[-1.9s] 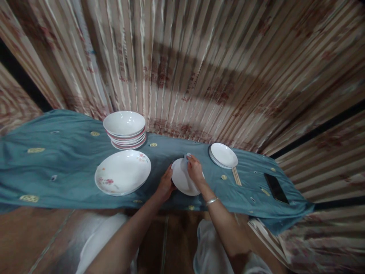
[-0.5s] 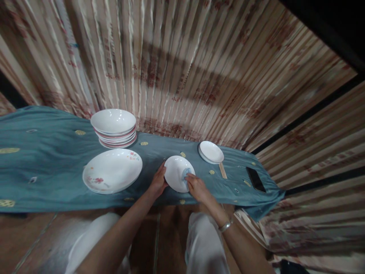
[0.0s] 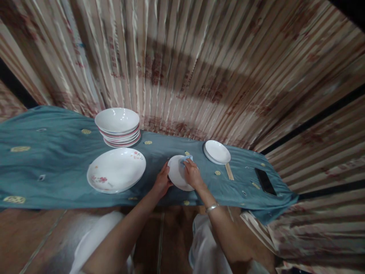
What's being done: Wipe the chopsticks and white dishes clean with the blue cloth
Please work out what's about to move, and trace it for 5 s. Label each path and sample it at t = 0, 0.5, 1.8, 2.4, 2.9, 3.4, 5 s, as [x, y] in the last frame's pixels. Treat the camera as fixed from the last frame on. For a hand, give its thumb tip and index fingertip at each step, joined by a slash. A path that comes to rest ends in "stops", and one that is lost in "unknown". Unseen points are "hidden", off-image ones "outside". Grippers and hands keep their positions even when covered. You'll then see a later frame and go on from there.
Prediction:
small white dish: [182, 173] [184, 172] [185, 172] [187, 173] [199, 168] [209, 159] [221, 149]
blue cloth: [186, 160] [172, 164] [176, 169] [195, 192] [202, 199] hidden [218, 168]
left hand: [171, 165]/[170, 161] [170, 165]/[170, 161] [172, 165]/[172, 161] [174, 165]/[172, 160] [184, 162]/[183, 158] [199, 160]/[190, 153] [211, 152]/[208, 145]
right hand: [186, 168]/[181, 163] [173, 174]/[166, 168] [178, 179]/[172, 174] [199, 188]/[193, 189] [205, 185]/[199, 188] unknown

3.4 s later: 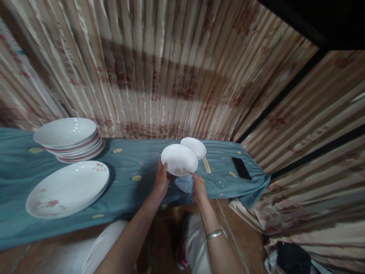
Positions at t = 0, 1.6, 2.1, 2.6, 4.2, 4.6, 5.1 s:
small white dish: [179, 159] [193, 147] stops
white plate with pink flowers: [70, 187] [70, 187] [70, 187] [70, 187] [69, 189] [66, 186] [134, 162]
blue cloth: hidden [193, 166] [192, 167] [182, 170] [97, 216] [98, 215] [150, 190]
left hand: [168, 162]/[162, 156] [186, 151]/[182, 144] [188, 153]/[182, 146] [178, 153]/[170, 147] [44, 205]/[34, 197] [47, 200]/[22, 193] [122, 170]/[105, 161]

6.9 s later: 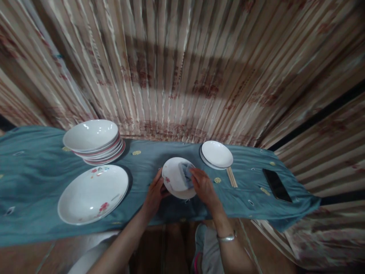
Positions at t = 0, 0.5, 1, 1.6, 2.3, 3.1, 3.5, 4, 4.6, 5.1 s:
blue cloth: [186, 174] [176, 184] [171, 163] [187, 165] [178, 180] [184, 167] [189, 185] [170, 175] [184, 160] [193, 175]
left hand: [165, 177]/[162, 169] [165, 176]/[162, 168] [168, 175]/[165, 166] [167, 177]/[163, 167] [168, 175]/[162, 167] [167, 176]/[163, 167] [169, 176]/[163, 166] [168, 176]/[164, 167] [173, 178]/[167, 167] [172, 178]/[167, 167]
right hand: [192, 178]/[186, 172] [179, 191]/[175, 197] [170, 176]/[168, 163] [188, 173]/[183, 169] [180, 190]/[176, 178] [186, 171]/[181, 165] [191, 188]/[186, 185] [173, 185]/[165, 174] [185, 163]/[183, 153] [199, 175]/[198, 174]

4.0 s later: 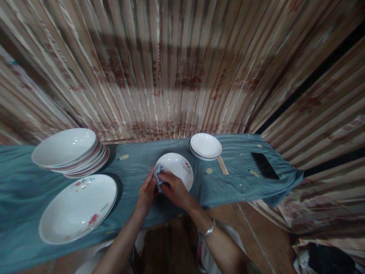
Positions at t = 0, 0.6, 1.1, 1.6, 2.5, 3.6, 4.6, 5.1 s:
blue cloth: [159, 176] [172, 157] [185, 171] [185, 175] [163, 196] [181, 180] [166, 177] [172, 171]
left hand: [157, 176]/[153, 168] [161, 178]/[156, 167] [161, 178]/[156, 168] [162, 179]/[157, 167] [157, 177]/[158, 168] [165, 182]/[157, 168] stops
right hand: [163, 185]/[154, 175] [174, 161]/[171, 151] [191, 170]/[189, 169] [193, 175]/[185, 171] [165, 192]/[158, 185] [186, 179]/[183, 177] [172, 180]/[163, 170] [176, 172]/[170, 163]

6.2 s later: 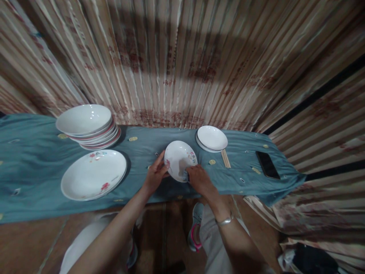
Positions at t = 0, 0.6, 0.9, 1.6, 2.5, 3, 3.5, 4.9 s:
blue cloth: [185, 174] [174, 172] [173, 172] [171, 159] [187, 148] [192, 162] [185, 181] [182, 170]
right hand: [191, 174]/[185, 174] [176, 172]/[172, 160] [175, 170]/[170, 161] [173, 168]/[165, 159] [185, 159]/[183, 149] [191, 166]/[189, 166] [181, 177]/[179, 175] [184, 170]/[181, 163]

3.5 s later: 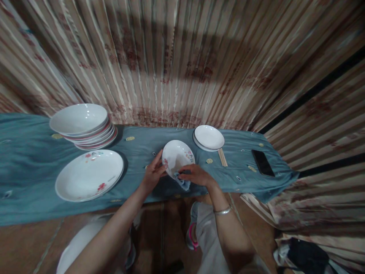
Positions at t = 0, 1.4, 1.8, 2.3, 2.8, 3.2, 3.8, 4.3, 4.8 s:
blue cloth: [182, 180] [179, 169] [173, 175] [167, 160] [179, 146] [185, 156] [186, 173] [175, 182] [185, 160]
right hand: [179, 177]/[177, 174] [182, 169]/[179, 162] [174, 175]/[167, 171] [169, 162]/[163, 151] [178, 153]/[176, 142] [191, 156]/[188, 151] [190, 171]/[193, 173] [178, 179]/[180, 182] [187, 163]/[188, 167]

